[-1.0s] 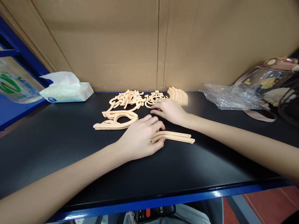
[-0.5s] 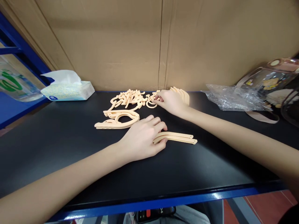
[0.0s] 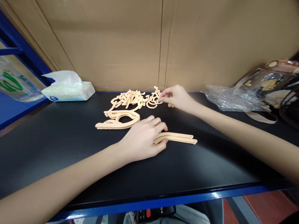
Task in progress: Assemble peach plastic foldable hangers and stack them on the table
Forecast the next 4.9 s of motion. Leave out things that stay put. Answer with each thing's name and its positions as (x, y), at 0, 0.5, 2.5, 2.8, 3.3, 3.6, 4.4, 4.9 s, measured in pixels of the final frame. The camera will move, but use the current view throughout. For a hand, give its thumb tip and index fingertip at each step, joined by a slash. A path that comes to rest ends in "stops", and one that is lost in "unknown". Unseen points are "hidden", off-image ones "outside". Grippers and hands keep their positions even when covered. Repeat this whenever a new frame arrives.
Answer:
peach plastic hanger hook: (157, 95) (177, 121) (179, 124) stops
small peach hanger clip: hidden hidden (114, 100) (128, 93) (160, 119) (160, 123) stops
small peach hanger clip: hidden hidden hidden hidden hidden hidden (141, 99) (161, 124)
left hand: (166, 139)/(165, 134) (165, 140)/(165, 135) (119, 104)/(110, 107) (132, 103)/(123, 106) (157, 127)/(152, 127) (148, 110)/(141, 114) (142, 104)/(137, 105) (162, 127)/(155, 129)
right hand: (159, 101)/(160, 101) (180, 129)/(185, 129) (184, 114)/(191, 119) stops

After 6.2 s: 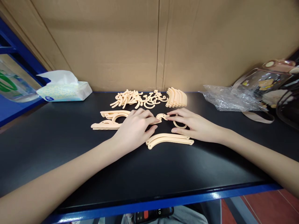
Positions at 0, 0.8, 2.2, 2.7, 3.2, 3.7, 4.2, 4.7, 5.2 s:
peach plastic hanger hook: (177, 124) (177, 124) (177, 124) (177, 124) (175, 124) (178, 124) (179, 125) (179, 126) (184, 119)
long peach hanger arm: (171, 140) (171, 140) (171, 140) (171, 140) (172, 142) (181, 143) (148, 124) (152, 130) (153, 130)
left hand: (156, 126)/(159, 123) (157, 126)/(158, 122) (165, 150)/(165, 134) (161, 143)/(156, 143) (163, 145)/(159, 145) (170, 141)/(164, 140) (161, 110)/(161, 121) (161, 129)/(161, 131) (160, 129)/(161, 130)
right hand: (173, 132)/(164, 120) (183, 109)/(179, 112) (185, 117)/(180, 114) (183, 117)/(175, 117) (184, 116)/(175, 116) (183, 115)/(180, 117) (185, 116)/(183, 119) (182, 120)/(182, 123) (177, 124)/(179, 126)

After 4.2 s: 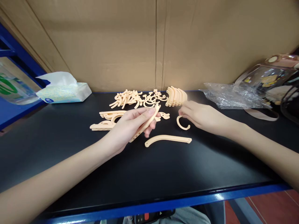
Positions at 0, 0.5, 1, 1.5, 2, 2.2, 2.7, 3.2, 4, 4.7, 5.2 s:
peach plastic hanger hook: (179, 124) (179, 126) (183, 118) (180, 111) (180, 110) (180, 110) (178, 111) stops
long peach hanger arm: (146, 124) (151, 130) (152, 130) (155, 131) (155, 130) (156, 130) (160, 129) (162, 128) stops
left hand: (159, 109)/(160, 120) (160, 129)/(160, 130) (159, 129)/(160, 130) (156, 134)/(162, 129) (156, 133)/(163, 130) (158, 132)/(165, 129) (161, 131)/(168, 125) (161, 130)/(169, 123) (159, 130)/(170, 123) (159, 132)/(168, 124) (160, 132)/(168, 125)
right hand: (185, 115)/(183, 118) (182, 119)/(182, 122) (177, 123)/(179, 125) (174, 121)/(178, 123) (176, 118)/(175, 116) (177, 118)/(176, 112) (177, 118)/(173, 111) (176, 117)/(175, 112) (176, 118)/(173, 113) (175, 119)/(173, 107) (174, 118)/(172, 107)

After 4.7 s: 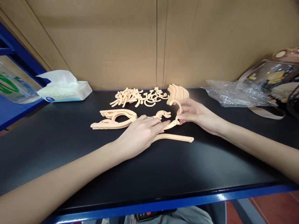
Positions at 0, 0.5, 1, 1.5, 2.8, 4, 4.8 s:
peach plastic hanger hook: (179, 108) (179, 108) (179, 109) (178, 109) (160, 100) (161, 104) (163, 110)
long peach hanger arm: (165, 128) (165, 128) (165, 129) (166, 129) (152, 127) (147, 139) (142, 145)
long peach hanger arm: (171, 136) (171, 136) (171, 136) (171, 136) (175, 125) (178, 123) (177, 126)
left hand: (161, 131)/(169, 123) (161, 131)/(169, 123) (160, 132)/(170, 123) (161, 132)/(169, 124) (157, 129)/(158, 127) (164, 119)/(163, 131) (166, 126)/(170, 127)
right hand: (177, 117)/(175, 105) (176, 117)/(173, 105) (175, 117)/(172, 106) (175, 118)/(172, 107) (180, 123)/(175, 128) (175, 127)/(169, 124) (174, 129)/(171, 126)

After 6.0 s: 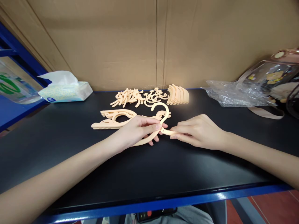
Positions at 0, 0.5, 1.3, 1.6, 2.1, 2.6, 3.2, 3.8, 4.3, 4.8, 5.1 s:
peach plastic hanger hook: (166, 109) (168, 111) (170, 113) (171, 114) (176, 122) (176, 121) (177, 117) (181, 113) (183, 112) (180, 112) (180, 112)
long peach hanger arm: (143, 141) (142, 136) (143, 136) (143, 135) (142, 134) (142, 133) (160, 141) (173, 138) (181, 131) stops
long peach hanger arm: (177, 133) (178, 133) (181, 133) (180, 133) (186, 129) (180, 120) (181, 119) (183, 112) (183, 110) stops
left hand: (165, 127)/(166, 134) (163, 126)/(158, 142) (169, 141)/(158, 140) (170, 140)/(157, 141) (171, 141)/(156, 143) (168, 136)/(156, 139) (170, 144)/(169, 135) (167, 140)/(165, 135) (159, 124)/(153, 130) (154, 121)/(157, 118) (153, 121)/(154, 118)
right hand: (173, 136)/(171, 135) (174, 135)/(176, 137) (173, 135)/(180, 140) (174, 136)/(180, 140) (180, 118)/(182, 118) (180, 125)/(171, 120) (176, 122)/(180, 126) (185, 115)/(182, 112) (186, 111)/(180, 109) (184, 111)/(175, 108) (185, 112)/(175, 110)

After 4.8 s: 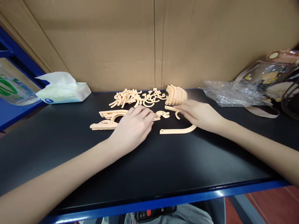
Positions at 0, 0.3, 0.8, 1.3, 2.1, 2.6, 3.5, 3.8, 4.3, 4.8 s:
long peach hanger arm: (179, 131) (179, 130) (180, 130) (181, 126) (179, 125) (179, 127) (178, 130) stops
small peach hanger clip: (156, 118) (156, 120) (156, 119) (157, 115) (156, 114) (156, 123) (157, 131) (157, 133) stops
left hand: (152, 122)/(155, 119) (151, 121)/(153, 119) (151, 121)/(152, 119) (149, 121)/(152, 120) (144, 121)/(152, 117) (160, 123)/(153, 127) (166, 136)/(153, 138) (164, 137)/(152, 139) stops
right hand: (182, 111)/(174, 108) (183, 112)/(173, 110) (180, 113)/(175, 112) (177, 128)/(178, 129) (175, 126)/(175, 125) (173, 130)/(174, 129) (173, 133)/(172, 132) stops

